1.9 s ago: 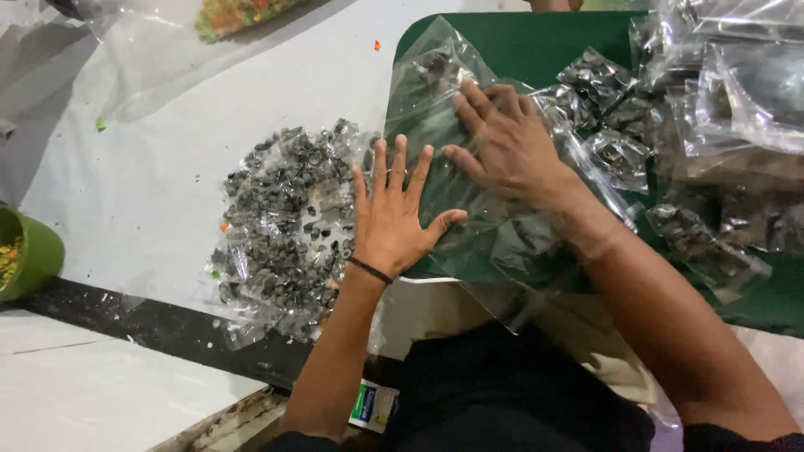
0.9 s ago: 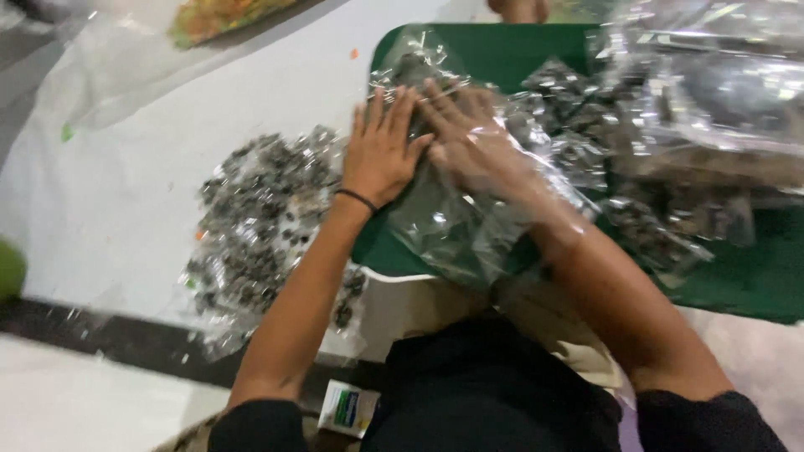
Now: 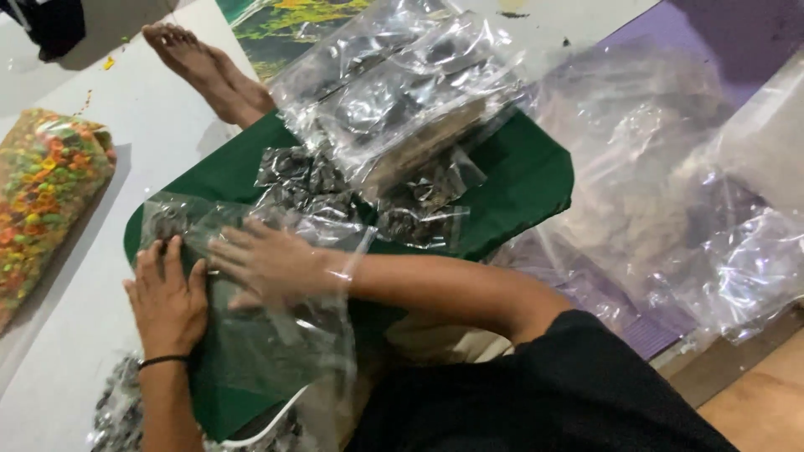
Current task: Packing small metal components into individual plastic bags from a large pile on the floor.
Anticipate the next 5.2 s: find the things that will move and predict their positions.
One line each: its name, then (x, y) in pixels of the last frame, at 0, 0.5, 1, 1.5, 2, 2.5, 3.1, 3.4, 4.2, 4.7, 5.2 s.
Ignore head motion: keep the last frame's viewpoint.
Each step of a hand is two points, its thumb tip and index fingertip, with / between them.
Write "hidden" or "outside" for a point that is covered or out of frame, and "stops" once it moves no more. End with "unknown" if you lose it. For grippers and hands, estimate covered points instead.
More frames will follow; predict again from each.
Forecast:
large clear plastic bag: (251, 295) (246, 304) (247, 320) stops
small bag of metal springs: (418, 225) (418, 225) (418, 225) (418, 225) (418, 225) (418, 225) (418, 225) (418, 225) (418, 225) (430, 268) (385, 436)
left hand: (205, 267)/(176, 241) (187, 279)/(165, 250) (64, 360)/(46, 348) outside (334, 420)/(294, 387) (336, 423)/(311, 403) (332, 446)/(328, 431) outside/(317, 436) outside outside outside/(347, 374)
right hand: (232, 305)/(213, 257) (454, 303)/(430, 267) (583, 198)/(582, 195) (522, 255)/(533, 232) (522, 317)/(514, 293) (517, 349)/(510, 315) (509, 342)/(501, 305) (507, 333)/(494, 300) (445, 282)/(457, 229) (438, 265)/(440, 257) (380, 436)/(386, 428)

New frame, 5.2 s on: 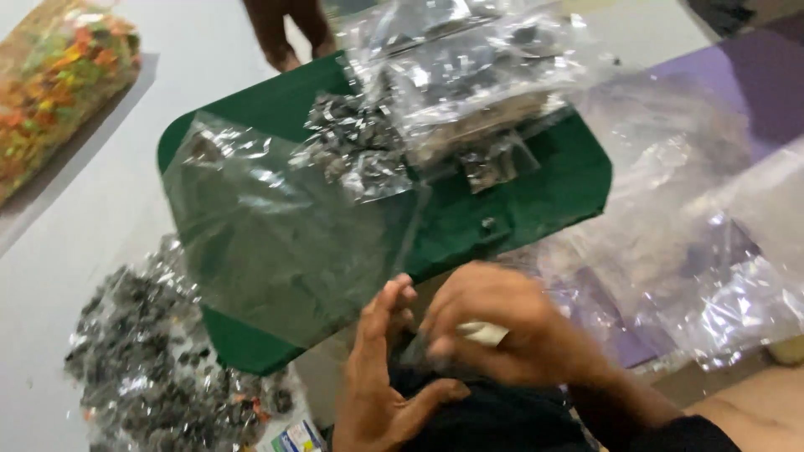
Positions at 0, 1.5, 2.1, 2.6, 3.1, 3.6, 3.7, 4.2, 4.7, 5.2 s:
small bag of metal springs: (425, 352) (402, 368) (353, 403) (311, 399) (328, 334) (341, 319) (339, 321) (344, 323) (340, 324) (352, 319)
loose metal spring: (487, 226) (484, 204) hidden hidden hidden hidden hidden hidden hidden hidden
left hand: (458, 383)/(396, 291) (430, 392)/(413, 323) (379, 434)/(363, 355) (335, 425)/(311, 348) (355, 336)/(308, 281) (322, 311)/(332, 289) (316, 310)/(333, 292) (319, 306)/(323, 299) (311, 305)/(316, 294) (301, 315)/(326, 295)
right hand: (437, 343)/(445, 336) (506, 202)/(499, 194) (322, 302)/(312, 296) (268, 321)/(243, 311) (334, 319)/(323, 307) (336, 299)/(332, 308) (334, 306)/(332, 308) (346, 301)/(343, 297) (347, 313)/(336, 301) (364, 297)/(349, 303)

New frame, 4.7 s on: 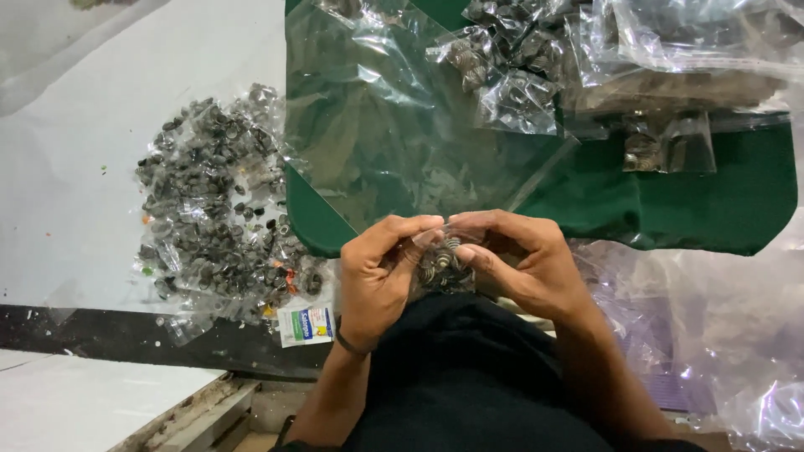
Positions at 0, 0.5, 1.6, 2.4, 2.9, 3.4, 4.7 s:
small bag of metal springs: (443, 261) (456, 262) (450, 220) (452, 231) (463, 235) (590, 194) (549, 212)
left hand: (434, 232)/(445, 223) (420, 238)/(455, 228) (434, 250)/(418, 230) (436, 240)/(414, 201) (453, 249)/(430, 209) (475, 263)/(454, 227) (461, 225)/(460, 226)
right hand: (459, 254)/(452, 237) (476, 244)/(461, 245) (466, 220)/(464, 218) (446, 256)/(472, 192) (455, 261)/(467, 216) (587, 210)/(630, 188) (548, 223)/(564, 197)

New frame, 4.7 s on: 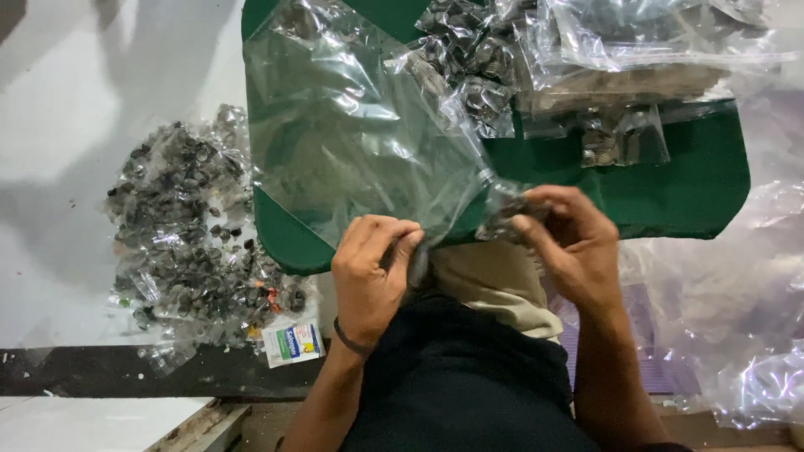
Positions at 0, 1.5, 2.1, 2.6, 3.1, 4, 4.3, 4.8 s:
large clear plastic bag: (367, 138) (390, 154) (389, 155) (393, 154) (399, 159) (392, 157) (390, 156) (377, 145)
small bag of metal springs: (509, 210) (474, 227) (470, 227) (477, 224) (475, 217) (464, 215) (506, 206) (510, 212)
left hand: (424, 229)/(423, 230) (445, 249)/(444, 246) (449, 246)/(443, 244) (449, 251)/(443, 255) (458, 263)/(441, 245) (438, 249)/(430, 201) (505, 300)/(446, 203) (424, 225)/(422, 204)
right hand: (509, 220)/(521, 194) (471, 230)/(474, 203) (458, 236)/(465, 208) (462, 234)/(466, 204) (462, 228)/(467, 200) (468, 220)/(475, 196) (501, 220)/(514, 190) (512, 221)/(521, 197)

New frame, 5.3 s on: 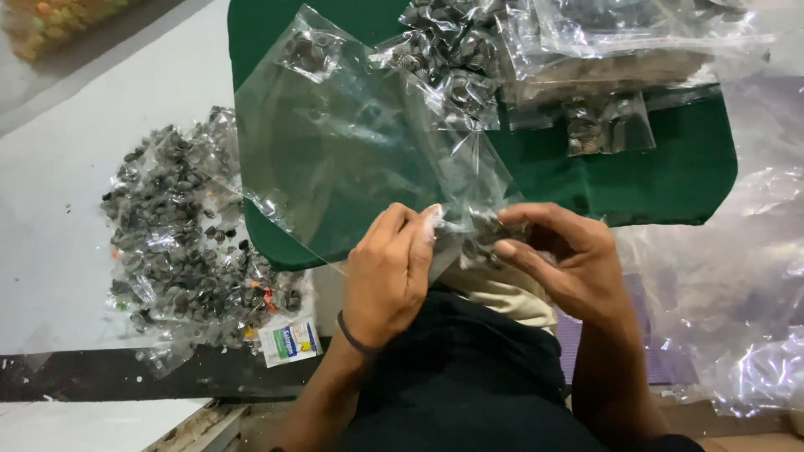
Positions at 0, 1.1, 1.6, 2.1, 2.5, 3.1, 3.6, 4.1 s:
large clear plastic bag: (371, 151) (407, 208) (432, 225) (442, 208) (449, 209) (467, 216) (479, 205) (458, 206)
small bag of metal springs: (309, 54) (334, 103) (367, 104) (365, 93) stops
small bag of metal springs: (487, 235) (413, 221) (383, 170) (382, 156) (369, 140) (352, 121) stops
small bag of metal springs: (607, 124) (607, 124) (607, 124) (607, 124) (607, 124) (607, 124) (607, 124) (629, 134)
left hand: (429, 231)/(442, 209) (553, 312)/(570, 269) (486, 272)/(480, 240) (373, 192)/(339, 135) (376, 198)/(348, 141) (373, 195)/(342, 139) (376, 187)/(348, 138) (378, 211)/(355, 127)
right hand: (499, 253)/(498, 223) (431, 239)/(416, 197) (401, 164)/(394, 160) (390, 169)/(384, 159) (373, 155)/(371, 114) (407, 212)/(392, 162) (651, 197)/(654, 162) (618, 132)/(655, 110)

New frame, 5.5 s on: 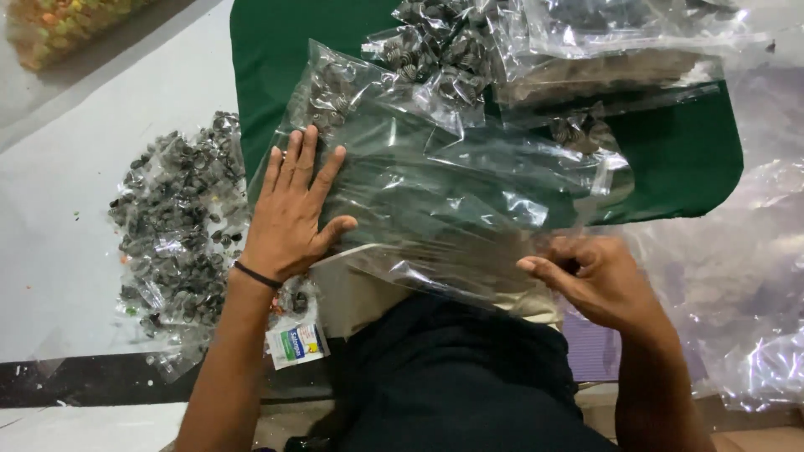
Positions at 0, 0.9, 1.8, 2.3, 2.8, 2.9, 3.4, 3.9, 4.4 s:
large clear plastic bag: (421, 188) (406, 205) (405, 199) (405, 199) (434, 201) (447, 199) (451, 189) (453, 212) (436, 223)
small bag of metal springs: (332, 82) (332, 82) (332, 82) (332, 82) (332, 82) (332, 82) (348, 92) (357, 116) (357, 123)
small bag of metal springs: (325, 112) (325, 112) (325, 112) (325, 112) (325, 112) (325, 112) (331, 124) (346, 147) (342, 159)
left hand: (361, 222)/(342, 146) (355, 252)/(336, 161) (492, 389)/(485, 352) unknown
right hand: (522, 269)/(544, 289) (477, 113)/(454, 79) (542, 206)/(555, 184) (580, 241)/(590, 230) (537, 273)/(544, 279) (552, 274)/(554, 280) (557, 272)/(533, 225) (483, 261)/(477, 228) (466, 287)/(431, 252)

